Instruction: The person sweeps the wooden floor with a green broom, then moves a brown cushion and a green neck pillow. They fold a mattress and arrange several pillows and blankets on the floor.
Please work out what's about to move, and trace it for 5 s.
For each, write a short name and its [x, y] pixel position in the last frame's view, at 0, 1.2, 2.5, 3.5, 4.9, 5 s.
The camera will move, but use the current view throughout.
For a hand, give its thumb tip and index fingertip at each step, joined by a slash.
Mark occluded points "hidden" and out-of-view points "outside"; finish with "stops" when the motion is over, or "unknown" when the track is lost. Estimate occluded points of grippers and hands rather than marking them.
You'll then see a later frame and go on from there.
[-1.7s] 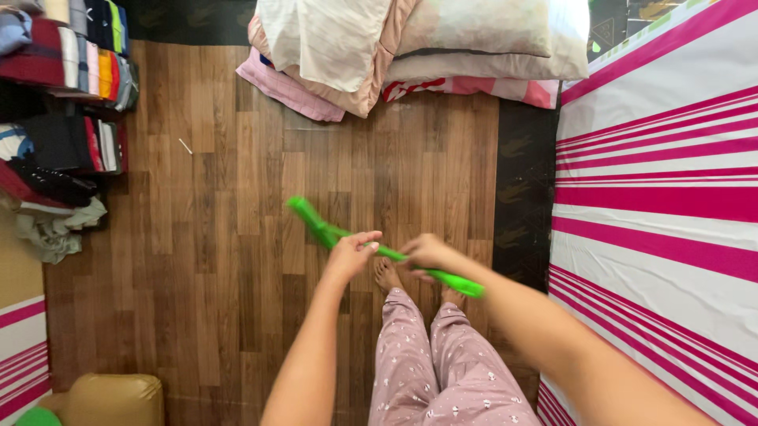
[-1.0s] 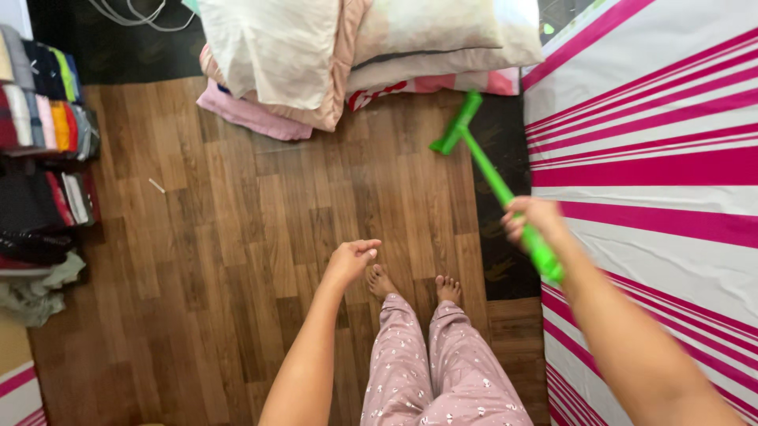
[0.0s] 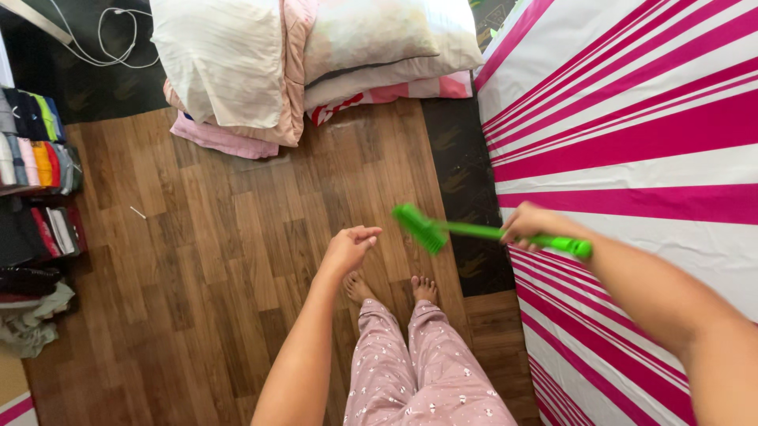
green broom: [480, 231] [508, 113] [420, 155] stops
white square pillow: [221, 59] [221, 59] [221, 59] [212, 6] [179, 127] [180, 122]
left hand: [374, 241]/[377, 232] [371, 229]/[374, 222] [240, 136]/[244, 143] [202, 70]/[216, 111] [193, 160]/[199, 154] [195, 155]/[199, 146]
right hand: [505, 240]/[500, 238] [543, 93]/[534, 86] [303, 58]/[319, 46] [218, 25]/[240, 13] [287, 85]/[311, 97] [284, 82]/[310, 96]

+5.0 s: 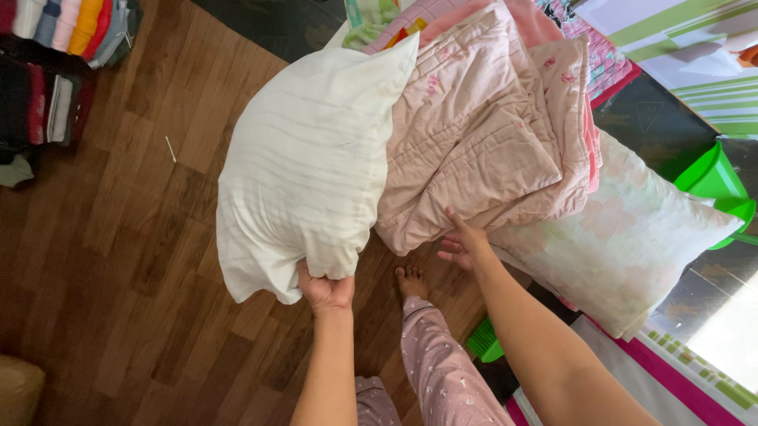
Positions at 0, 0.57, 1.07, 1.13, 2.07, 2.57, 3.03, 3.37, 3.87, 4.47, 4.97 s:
white square pillow: [308, 172] [312, 244] [174, 396] outside outside outside outside outside outside outside outside
left hand: [303, 253]/[313, 236] [275, 344]/[276, 314] outside outside outside outside outside outside outside outside outside
right hand: [449, 213]/[454, 225] [467, 160]/[428, 160] [282, 321]/[280, 312] [245, 356]/[248, 343] outside outside outside outside outside outside outside

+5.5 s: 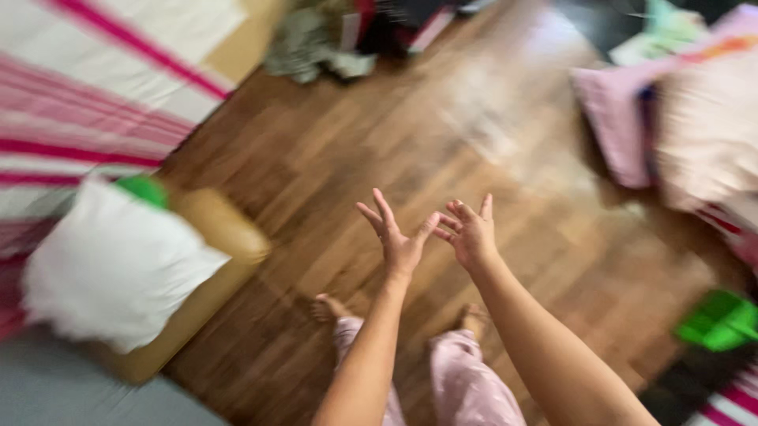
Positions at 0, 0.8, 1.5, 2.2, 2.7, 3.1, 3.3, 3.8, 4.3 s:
folded pale pink blanket bundle: [713, 124] [713, 124] [713, 124] [713, 124] [703, 138] [757, 126] outside [747, 116] [706, 100]
left hand: [436, 218]/[371, 189] [674, 194]/[609, 169] [657, 119]/[595, 123] [678, 131]/[629, 130] [657, 138]/[624, 139] [736, 122]/[708, 115] outside outside [673, 62]/[619, 75]
right hand: [458, 204]/[489, 199] [721, 267]/[719, 279] [698, 228]/[707, 235] outside outside outside outside/[746, 200] outside outside

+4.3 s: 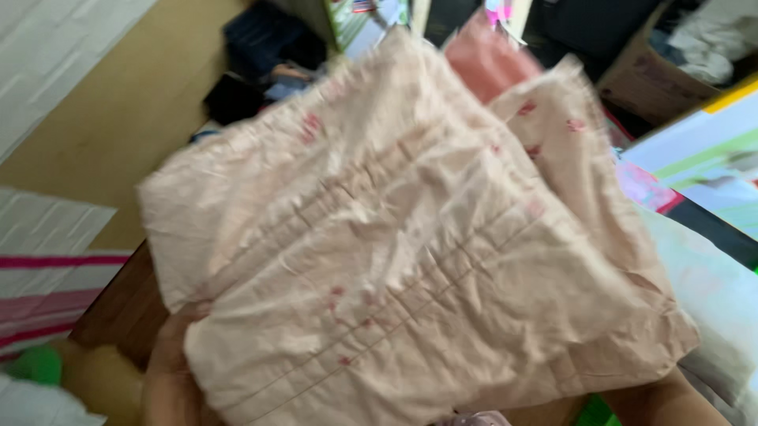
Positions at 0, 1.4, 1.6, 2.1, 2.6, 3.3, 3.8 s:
folded pale pink blanket bundle: [409, 254] outside outside outside outside outside outside
left hand: [215, 308]/[242, 291] outside outside outside outside outside outside
right hand: [488, 246]/[469, 245] outside outside outside outside outside outside

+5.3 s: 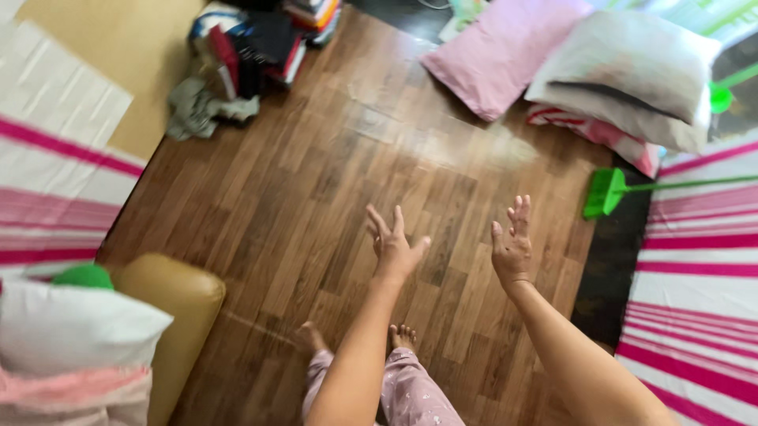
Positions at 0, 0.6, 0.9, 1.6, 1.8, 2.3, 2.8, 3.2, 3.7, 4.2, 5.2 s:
pink checked pillow: [503, 50] [503, 50] [503, 50] [503, 50] [503, 50] [503, 50] [502, 45] outside outside [392, 27] [243, 164]
left hand: [426, 240]/[395, 197] [395, 179]/[384, 142] [417, 144]/[410, 106] [492, 54]/[479, 20] [502, 48]/[489, 17] [470, 82]/[448, 71] [461, 89]/[440, 94] outside/[472, 33] outside outside/[363, 14] [223, 247]/[232, 255]
right hand: [492, 227]/[527, 199] [524, 171]/[563, 145] [514, 142]/[556, 116] [511, 101]/[522, 92] [515, 98]/[517, 99] [502, 96]/[518, 110] [501, 53]/[503, 57] outside outside [483, 21]/[469, 34] [245, 43]/[227, 36]

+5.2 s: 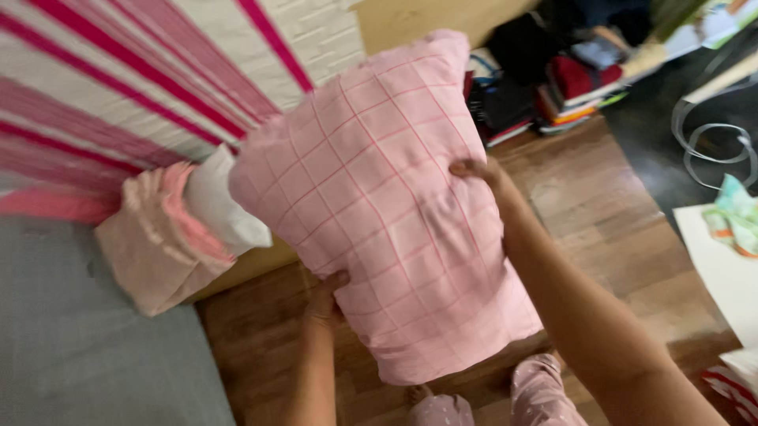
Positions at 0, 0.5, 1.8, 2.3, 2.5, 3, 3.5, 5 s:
pink checked pillow: [385, 213] [260, 282] [128, 221] [148, 194] [157, 194] [157, 194] [157, 194] hidden
left hand: [319, 263]/[325, 259] [229, 300]/[243, 288] [52, 277]/[74, 262] [96, 242]/[121, 250] [137, 251]/[144, 263] [173, 194]/[128, 181] [382, 232]/[362, 183] [738, 312]/outside
right hand: [451, 164]/[447, 139] [322, 247]/[320, 225] [173, 181]/[191, 172] [205, 185]/[219, 174] [217, 212]/[231, 194] [223, 194]/[234, 156] [406, 239]/[450, 217] outside

